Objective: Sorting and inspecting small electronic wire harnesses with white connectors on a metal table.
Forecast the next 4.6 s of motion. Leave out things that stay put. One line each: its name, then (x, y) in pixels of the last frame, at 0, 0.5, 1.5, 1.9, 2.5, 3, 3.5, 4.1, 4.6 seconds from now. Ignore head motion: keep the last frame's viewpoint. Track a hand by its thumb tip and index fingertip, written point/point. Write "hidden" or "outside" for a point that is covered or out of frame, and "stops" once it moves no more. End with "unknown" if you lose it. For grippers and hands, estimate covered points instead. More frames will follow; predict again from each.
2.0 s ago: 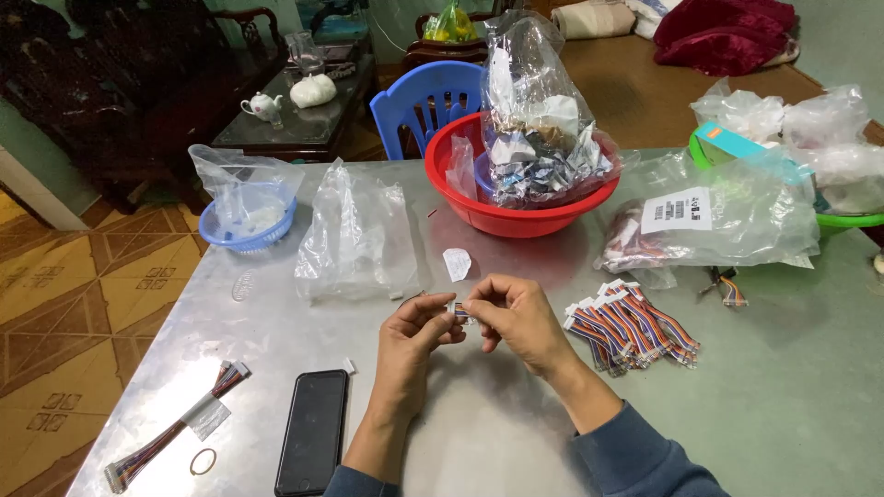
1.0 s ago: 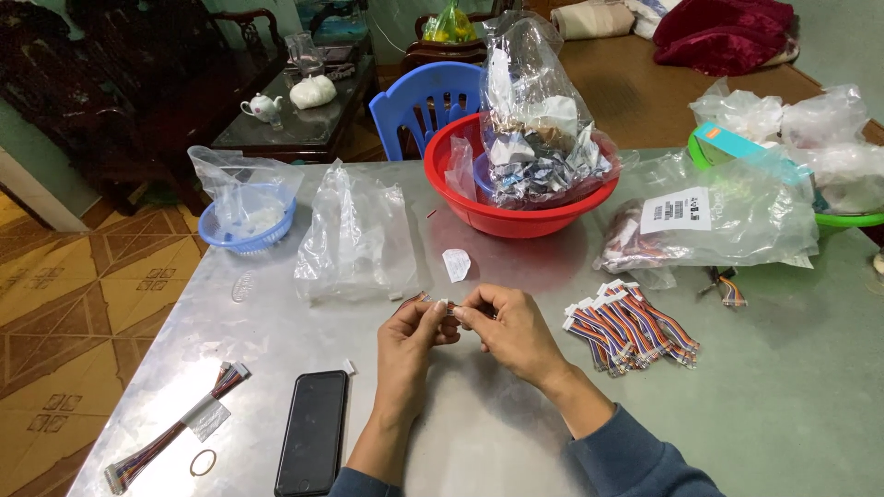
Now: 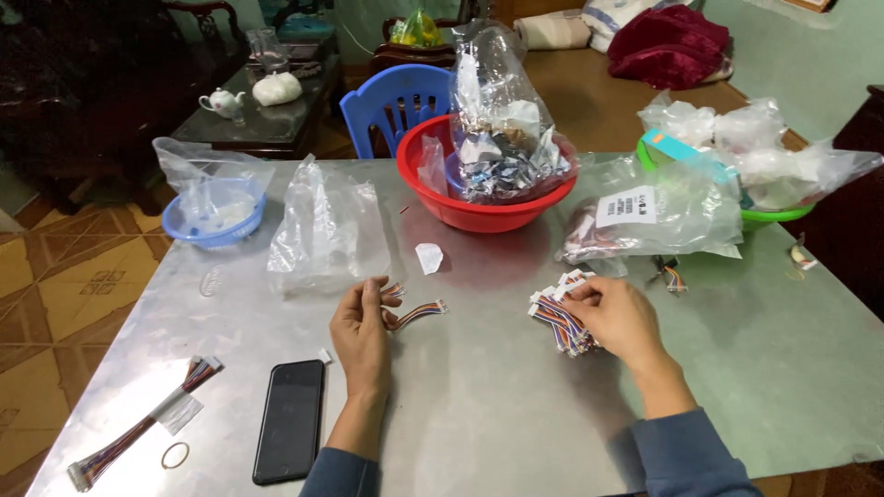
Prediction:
multicolored wire harness: (418, 313) (407, 317) (436, 278) (431, 279) (443, 289) (438, 294) (439, 291) (421, 280) (423, 280)
left hand: (369, 282)/(386, 280) (365, 282)/(380, 280) (436, 309)/(437, 309) (437, 309)/(438, 311) (447, 314)/(445, 315) (447, 310)/(447, 312) (445, 310)/(444, 311) (426, 300)/(425, 299) (430, 300)/(428, 299)
right hand: (563, 306)/(572, 302) (422, 312)/(416, 303) (425, 302)/(430, 299) (416, 301)/(424, 302) (435, 275)/(439, 272) (428, 280)/(434, 285) (431, 276)/(436, 279) (422, 292)/(424, 285) (428, 286)/(428, 289)

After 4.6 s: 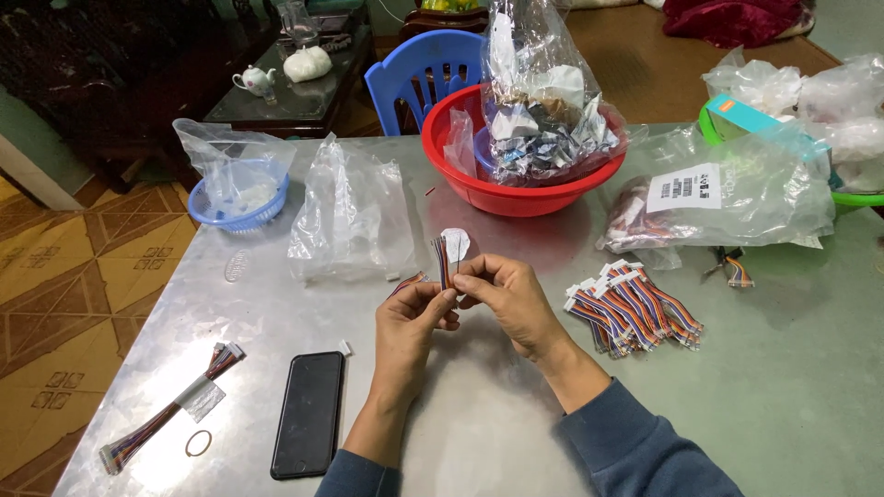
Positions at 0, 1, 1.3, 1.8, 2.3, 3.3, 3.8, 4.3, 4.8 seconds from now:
multicolored wire harness: (446, 271) (449, 271) (454, 272) (454, 270) (454, 272) (459, 271) (459, 272) (457, 286) (482, 269)
left hand: (454, 291)/(453, 290) (448, 291)/(449, 289) (453, 292)/(455, 290) (450, 291)/(453, 289) (453, 292)/(457, 289) (455, 293)/(460, 290) (450, 291)/(456, 287) (453, 288)/(458, 285) (403, 309)/(397, 275)
right hand: (452, 277)/(453, 279) (454, 280)/(456, 276) (448, 285)/(451, 279) (452, 284)/(457, 279) (448, 285)/(453, 277) (448, 285)/(450, 276) (449, 281)/(453, 273) (455, 275)/(459, 265) (468, 254)/(468, 254)

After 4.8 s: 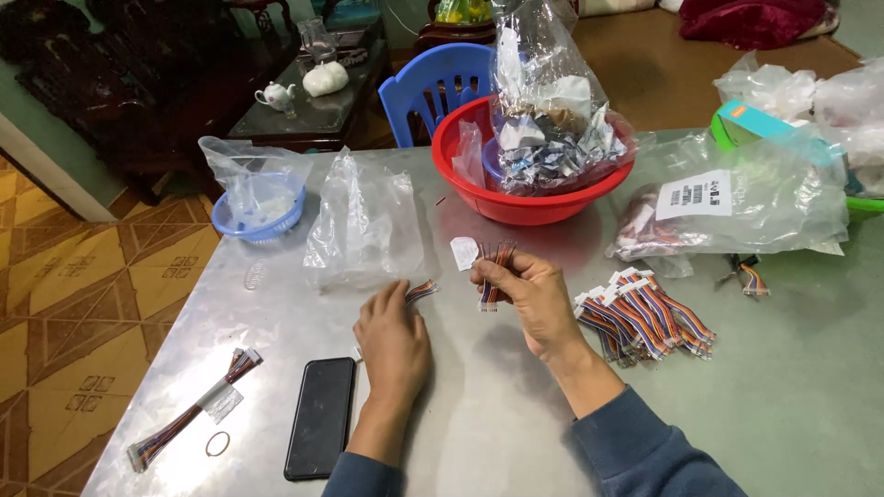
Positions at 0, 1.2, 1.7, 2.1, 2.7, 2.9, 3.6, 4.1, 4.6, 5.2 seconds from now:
small white connector housing: (356, 353) hidden hidden hidden (460, 295) (450, 293) stops
left hand: (415, 317)/(409, 284) (459, 307)/(422, 267) (398, 331)/(386, 330) (391, 337)/(381, 338) (458, 297)/(453, 294) (448, 291)/(447, 287) (450, 291)/(453, 289) (443, 291)/(439, 279) (451, 296)/(447, 273) (452, 297)/(448, 270)
right hand: (478, 262)/(478, 263) (474, 266)/(477, 271) (474, 267)/(477, 272) (471, 268)/(474, 272) (475, 278)/(481, 278) (470, 284)/(476, 281) (458, 294)/(463, 288) stops

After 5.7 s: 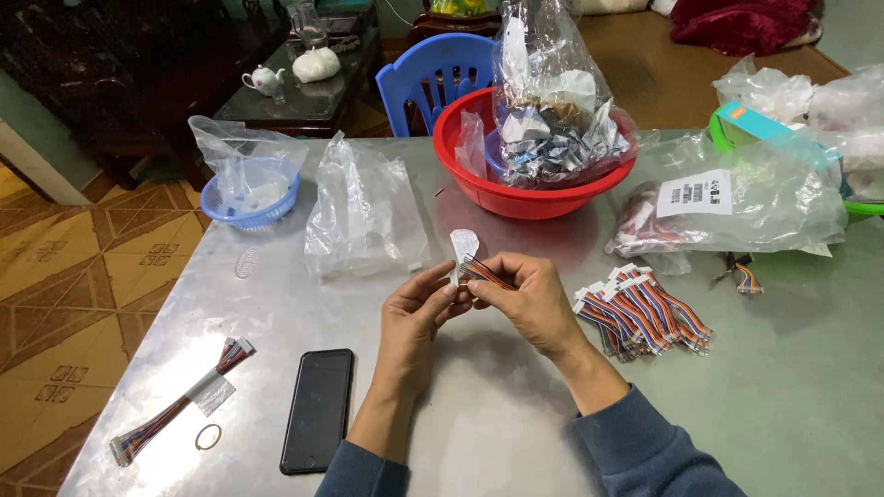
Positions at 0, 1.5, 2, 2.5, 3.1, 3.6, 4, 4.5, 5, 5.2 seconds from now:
left hand: (454, 288)/(449, 262) (454, 289)/(447, 268) (448, 282)/(448, 271) (448, 281)/(450, 280) (455, 291)/(456, 275) (459, 292)/(456, 268) stops

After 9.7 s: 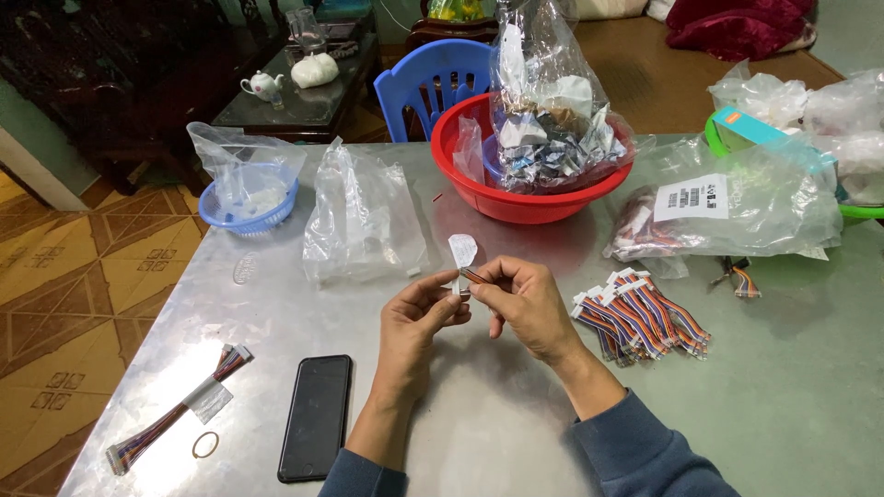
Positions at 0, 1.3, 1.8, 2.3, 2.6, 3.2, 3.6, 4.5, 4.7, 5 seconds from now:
multicolored wire harness: (474, 279) (468, 282) (469, 285) (482, 297) (466, 286) (466, 285) (466, 287) (477, 280) stops
right hand: (465, 288)/(470, 293) (468, 292)/(469, 288) (468, 291)/(469, 289) (475, 256)/(461, 283) (461, 290)/(459, 286) (460, 294)/(459, 293) (459, 295)/(458, 293) (472, 288)/(474, 287) stops

